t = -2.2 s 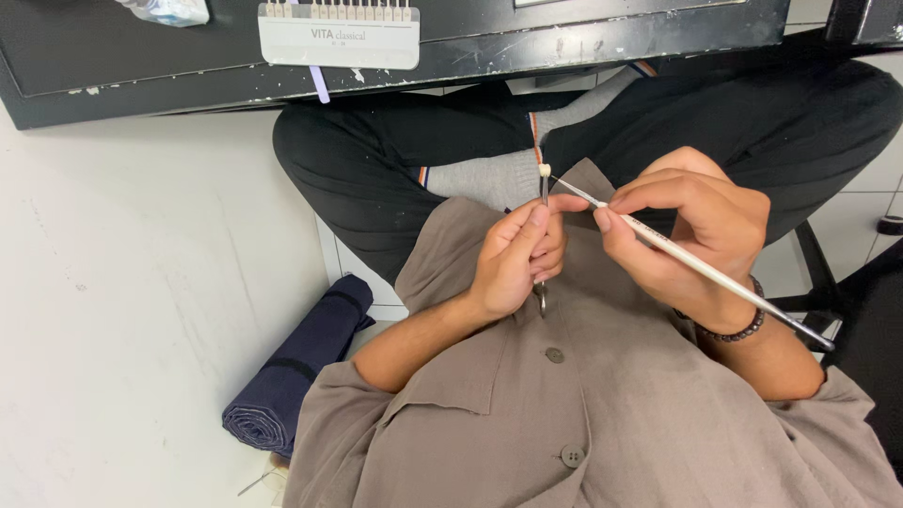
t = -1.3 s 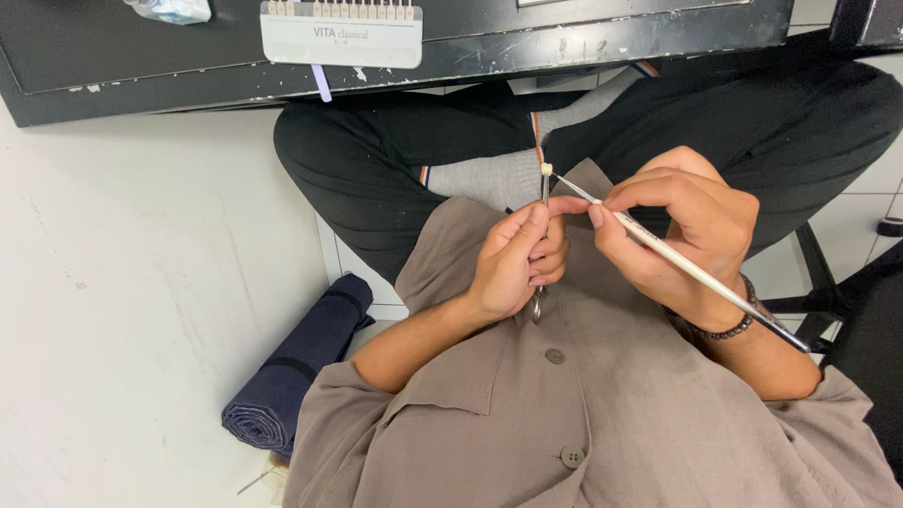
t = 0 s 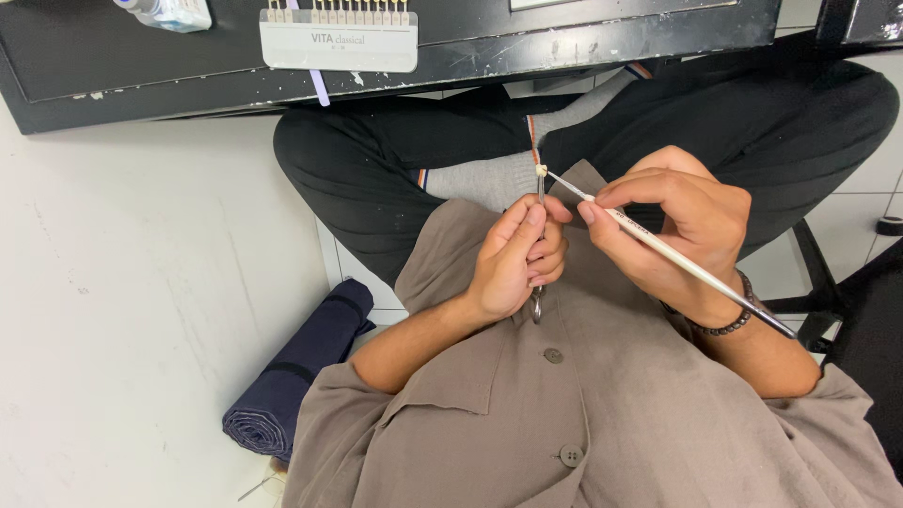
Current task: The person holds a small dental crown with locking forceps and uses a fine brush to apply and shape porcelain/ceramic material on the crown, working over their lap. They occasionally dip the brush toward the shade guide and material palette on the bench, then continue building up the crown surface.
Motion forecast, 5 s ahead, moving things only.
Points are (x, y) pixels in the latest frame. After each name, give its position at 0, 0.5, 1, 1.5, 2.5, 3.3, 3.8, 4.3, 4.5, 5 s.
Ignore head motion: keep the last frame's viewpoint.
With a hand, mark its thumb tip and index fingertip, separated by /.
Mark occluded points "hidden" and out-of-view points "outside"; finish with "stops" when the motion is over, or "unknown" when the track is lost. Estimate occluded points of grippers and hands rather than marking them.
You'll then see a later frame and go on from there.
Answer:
white-handled fine brush: (672, 254) (678, 261) (678, 261) (747, 238) (765, 279) (765, 267) stops
steel locking forceps: (539, 244) (539, 245) (539, 245) (512, 221) (526, 235) stops
small ivory dental crown: (540, 169) (540, 171) (541, 172) (540, 223) (568, 247) stops
left hand: (535, 208)/(563, 221) (534, 208)/(562, 221) (534, 210)/(562, 223) (540, 233)/(550, 212) (557, 254)/(573, 237) (559, 259)/(574, 243) stops
right hand: (584, 203)/(608, 196) (584, 204)/(607, 199) (585, 204)/(607, 198) (639, 218)/(665, 194) (632, 253)/(642, 244) (647, 242)/(652, 242) (642, 244)/(649, 245) stops

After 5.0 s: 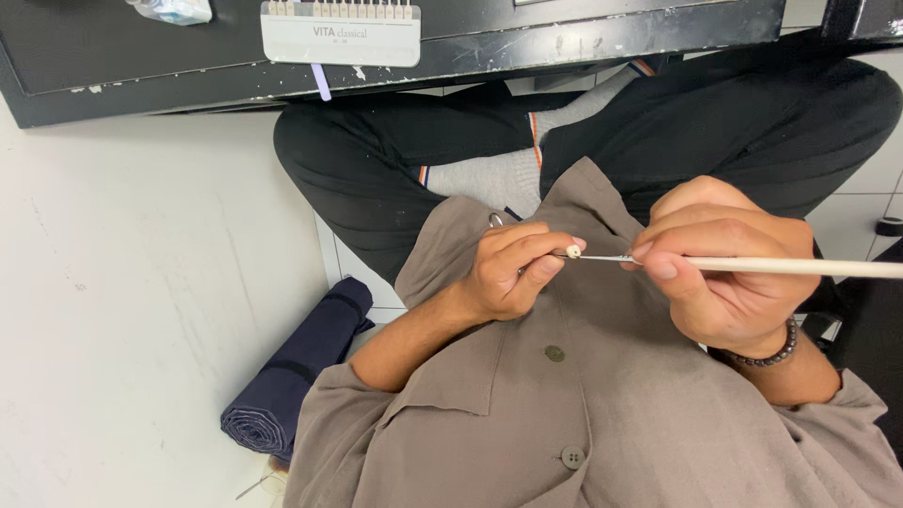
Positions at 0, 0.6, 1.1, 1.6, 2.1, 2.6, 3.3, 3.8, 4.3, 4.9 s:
small ivory dental crown: (573, 251) (571, 251) (570, 252) (570, 253) (567, 252) (567, 253) (567, 258) (570, 260) (575, 271) (572, 270)
right hand: (653, 243)/(656, 246) (653, 237)/(657, 241) (654, 232)/(657, 235) (658, 234)/(660, 241) (656, 239)/(656, 243) (653, 239)/(655, 242) (649, 254)/(649, 252) (648, 253)/(650, 254) (648, 262)/(649, 260) (651, 261)/(652, 261)

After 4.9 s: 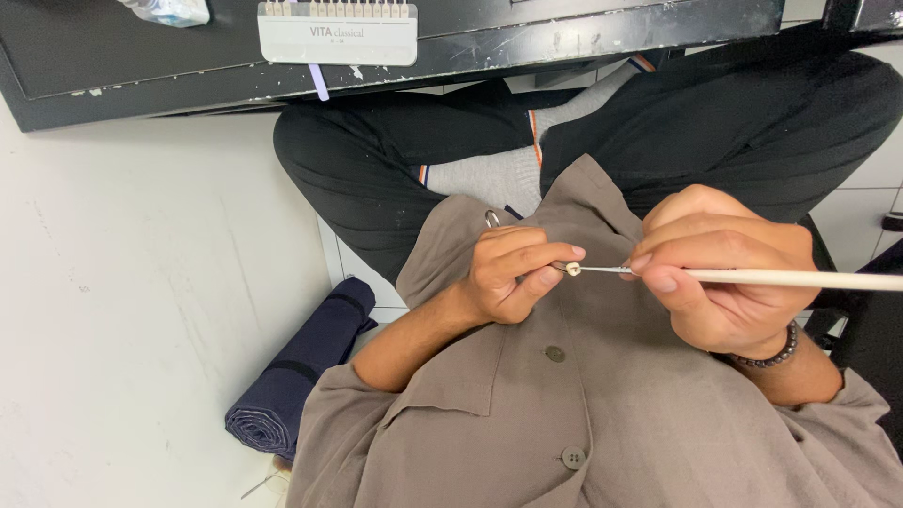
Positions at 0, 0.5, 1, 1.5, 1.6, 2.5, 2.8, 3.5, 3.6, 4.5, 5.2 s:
white-handled fine brush: (769, 277) (773, 278) (771, 277) (769, 278) (770, 273) (770, 284) (769, 286) (771, 276) (774, 275) (743, 253) (708, 257)
small ivory dental crown: (573, 268) (574, 268) (571, 268) (570, 268) (569, 269) (571, 269) (572, 269) (571, 272) (574, 273) (534, 179) (542, 177)
left hand: (559, 265)/(577, 250) (559, 266)/(578, 251) (557, 265)/(575, 250) (556, 265)/(575, 250) (555, 265)/(574, 250) (555, 266)/(575, 249) (556, 266)/(575, 251) (558, 270)/(577, 253) (558, 270)/(577, 254) (530, 219)/(572, 231) (527, 209)/(576, 232)
right hand: (651, 258)/(652, 258) (655, 255)/(657, 256) (653, 255)/(655, 256) (652, 256)/(652, 254) (654, 253)/(653, 254) (651, 261)/(652, 260) (651, 266)/(651, 262) (654, 253)/(654, 256) (655, 251)/(654, 255) (629, 215)/(645, 204) (592, 210)/(616, 204)

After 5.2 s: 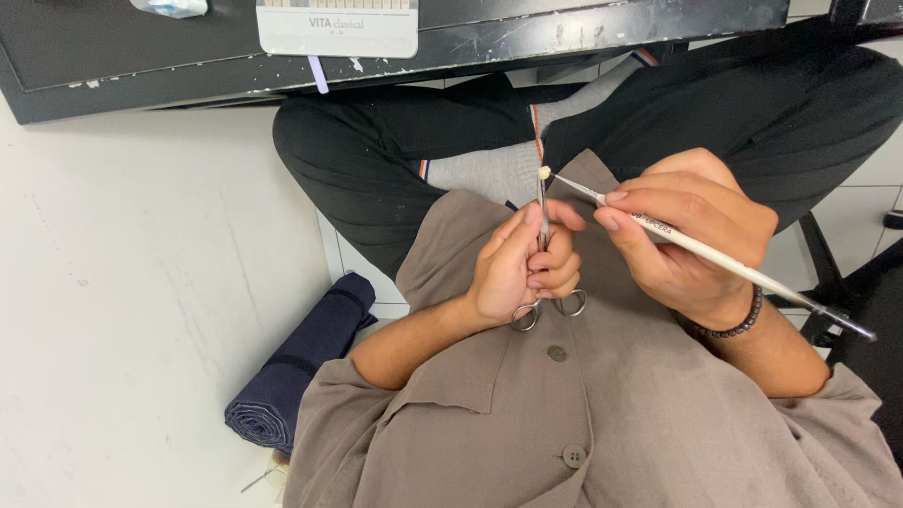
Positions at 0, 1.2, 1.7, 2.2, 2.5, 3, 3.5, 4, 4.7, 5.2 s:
white-handled fine brush: (710, 254) (819, 24) (789, 81) (759, 139) (741, 174) (695, 233) stops
small ivory dental crown: (543, 172) (555, 180) (563, 180) (556, 174) (542, 166) stops
left hand: (527, 205)/(576, 229) (547, 222)/(591, 226) (553, 222)/(598, 216) (547, 214)/(592, 211) (539, 207)/(584, 204) stops
right hand: (593, 206)/(618, 200) (757, 9)/(751, 24) unknown

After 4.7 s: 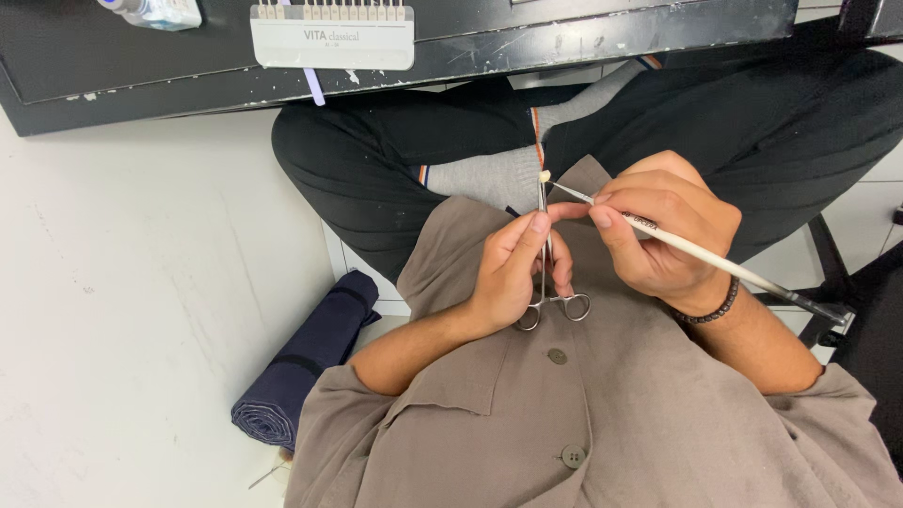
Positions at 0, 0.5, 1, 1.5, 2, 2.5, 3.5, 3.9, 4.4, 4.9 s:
white-handled fine brush: (697, 251) (693, 252) (698, 251) (694, 253) (703, 254) (734, 242) (723, 262) (733, 271) (747, 284) (765, 299)
steel locking forceps: (545, 248) (545, 249) (545, 249) (545, 250) (546, 253) (547, 254) (552, 252) (502, 213) (498, 211) (499, 220)
small ivory dental crown: (545, 176) (544, 175) (544, 175) (544, 176) (547, 179) (549, 180) (558, 173) (494, 120) (490, 115) (503, 137)
left hand: (537, 217)/(584, 211) (536, 216)/(580, 210) (536, 217)/(583, 210) (536, 218)/(580, 212) (539, 218)/(585, 215) (542, 223)/(584, 220) (554, 228)/(578, 206) (497, 178)/(525, 154) (497, 176)/(521, 142) (495, 185)/(539, 162)
right hand: (587, 201)/(607, 199) (585, 201)/(605, 200) (589, 199)/(606, 198) (587, 202)/(604, 202) (593, 200)/(611, 201) (635, 185)/(652, 180) (628, 215)/(642, 199) outside outside (829, 319)/(660, 270)

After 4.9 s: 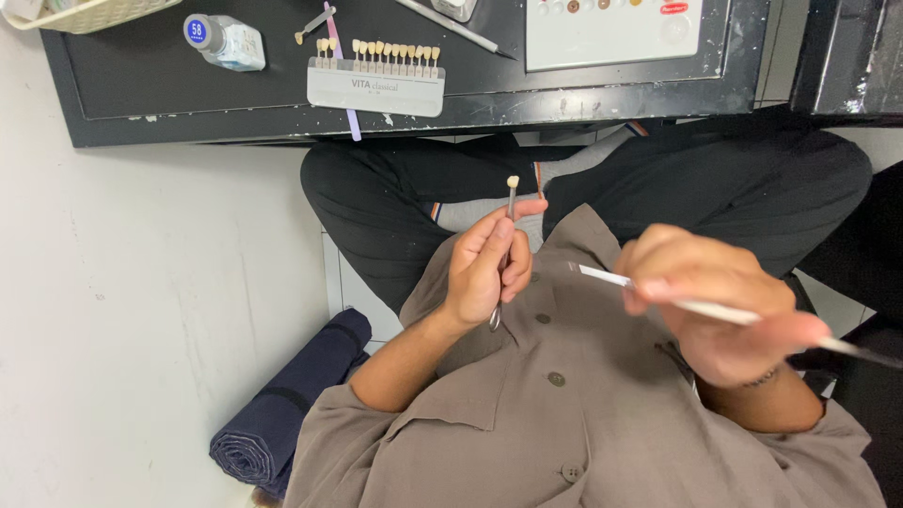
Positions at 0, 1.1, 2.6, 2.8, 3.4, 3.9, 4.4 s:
white-handled fine brush: (741, 316) (678, 312) (716, 258) (700, 271) (694, 279) stops
steel locking forceps: (504, 254) (548, 279) (540, 251) (544, 252) (550, 257) stops
small ivory dental crown: (512, 181) (554, 221) (552, 190) (555, 191) (564, 199) stops
left hand: (503, 221)/(542, 205) (563, 265)/(562, 273) (541, 253)/(560, 227) (548, 251)/(566, 229) (554, 257)/(574, 237) stops
right hand: (795, 333)/(651, 291) (597, 255)/(622, 253) (640, 212)/(646, 198) (616, 224)/(625, 214) (604, 226)/(612, 223) stops

